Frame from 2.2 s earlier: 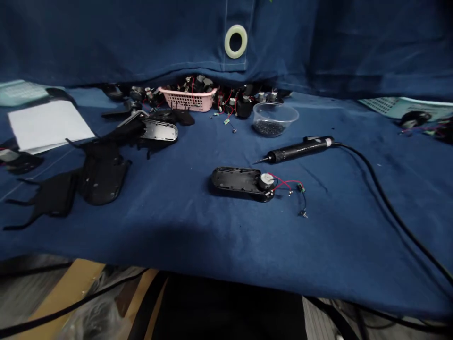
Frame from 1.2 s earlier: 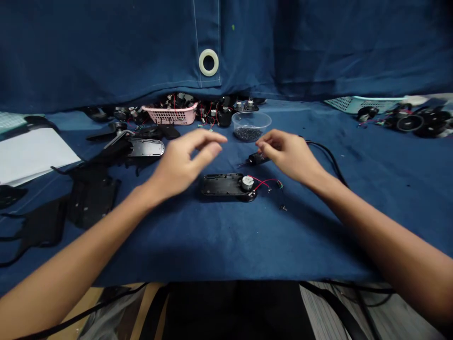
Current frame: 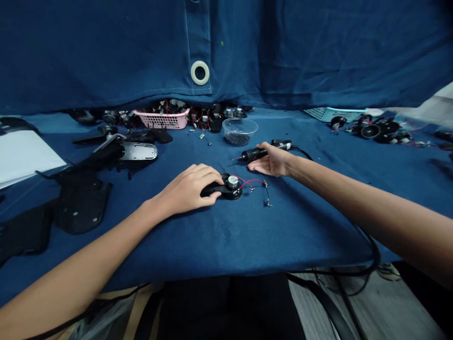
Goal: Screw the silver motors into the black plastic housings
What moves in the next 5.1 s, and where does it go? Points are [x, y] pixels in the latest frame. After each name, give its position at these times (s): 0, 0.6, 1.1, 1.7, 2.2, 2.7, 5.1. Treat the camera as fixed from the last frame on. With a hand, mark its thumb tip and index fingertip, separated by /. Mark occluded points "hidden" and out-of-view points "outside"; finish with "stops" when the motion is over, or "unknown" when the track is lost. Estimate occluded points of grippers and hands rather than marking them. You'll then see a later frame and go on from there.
black oval plastic housing: [218, 188] [214, 187] [211, 182] [217, 183] [216, 181] [217, 180] [213, 185]
black corded electric screwdriver: [265, 151] [274, 150] stops
left hand: [218, 193]/[223, 186] [216, 191]/[220, 184] [185, 154]/[194, 149] [201, 191]/[219, 185] stops
right hand: [257, 145]/[251, 155] [264, 153]/[255, 154] [276, 141]/[269, 144] [227, 182]/[226, 178] [227, 184]/[225, 174] [226, 193]/[222, 170] unknown

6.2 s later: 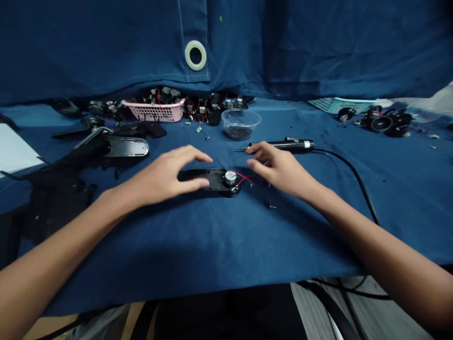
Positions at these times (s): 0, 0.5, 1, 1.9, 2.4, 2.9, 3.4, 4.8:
black oval plastic housing: [212, 181] [218, 188] [218, 191] [219, 188] [220, 188] [220, 189] [220, 187] [219, 183]
left hand: [216, 177]/[220, 160] [200, 187]/[221, 182] [200, 189]/[219, 181] [203, 190]/[219, 185] stops
right hand: [247, 164]/[244, 158] [231, 182]/[225, 176] [227, 191]/[222, 170] [228, 193]/[222, 170] [227, 182]/[225, 173] [229, 182]/[228, 176] [227, 192]/[221, 169] [227, 195]/[221, 165]

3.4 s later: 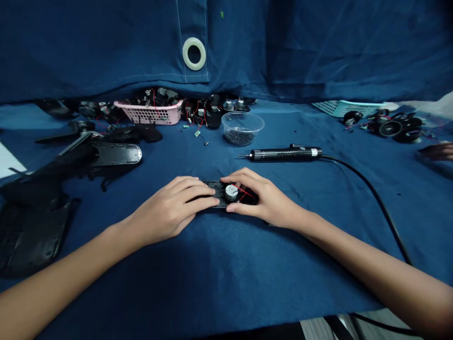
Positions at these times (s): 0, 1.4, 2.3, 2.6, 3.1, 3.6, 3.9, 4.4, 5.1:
right hand: [227, 212]/[220, 183] [228, 215]/[221, 179] [227, 213]/[223, 183] [228, 213]/[223, 183] [229, 198]/[230, 191] [229, 203]/[225, 185] [225, 212]/[218, 184] [226, 214]/[220, 185] [228, 198]/[228, 191]

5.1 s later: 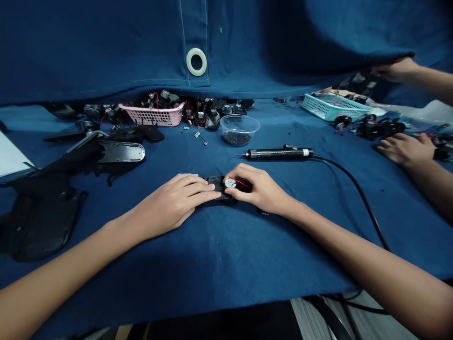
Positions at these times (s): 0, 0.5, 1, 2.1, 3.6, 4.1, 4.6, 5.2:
black oval plastic housing: [217, 189] [218, 188] [218, 188] [218, 188] [217, 192] [233, 221] [230, 226] [255, 195]
silver motor with red wires: [230, 184] [230, 184] [230, 184] [231, 183] [231, 187] [216, 195] [209, 202] [235, 193]
black corded electric screwdriver: [280, 154] [280, 154] [280, 154] [280, 154] [280, 154] [278, 151] [295, 142] [309, 120]
left hand: [199, 200]/[220, 194] [200, 201]/[220, 195] [199, 201]/[219, 194] [199, 202]/[220, 195] [226, 190]/[245, 179] [221, 203]/[214, 191] [211, 236]/[228, 196] [256, 216]/[239, 186]
right hand: [227, 190]/[226, 185] [227, 191]/[227, 186] [230, 195]/[223, 178] [227, 191]/[227, 184] [264, 151]/[259, 160] [267, 146]/[262, 154] [289, 136]/[281, 142] [296, 120]/[293, 128]

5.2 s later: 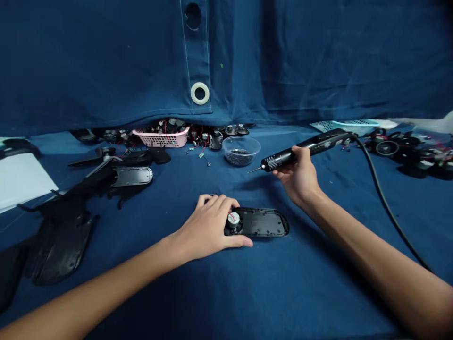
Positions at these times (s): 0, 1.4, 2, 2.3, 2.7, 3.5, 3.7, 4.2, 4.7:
black corded electric screwdriver: [303, 150] [274, 176] [276, 180] [276, 180] [276, 180] [276, 180] [276, 180] [281, 175] [283, 178]
left hand: [254, 246]/[238, 212] [234, 241]/[240, 208] [234, 230]/[235, 214] [233, 224]/[237, 213] [233, 223]/[236, 218] [232, 223]/[236, 218] [235, 199]/[238, 191] [263, 185]/[255, 180] [263, 156]/[253, 161]
right hand: [293, 147]/[290, 154] [269, 168]/[268, 180] [271, 175]/[276, 184] [265, 181]/[269, 187] [241, 242]/[233, 210] [242, 235]/[235, 207] [268, 176]/[262, 179] [275, 177]/[267, 187] [275, 173]/[273, 176]

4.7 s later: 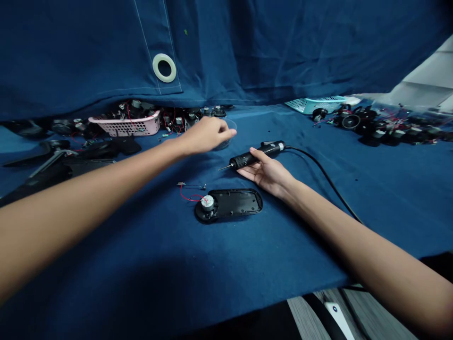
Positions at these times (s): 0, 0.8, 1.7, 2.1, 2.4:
left hand: [236, 133]/[227, 141] [214, 143]/[212, 142] [218, 135]/[218, 134] [220, 130]/[218, 131] [224, 115]/[229, 116]

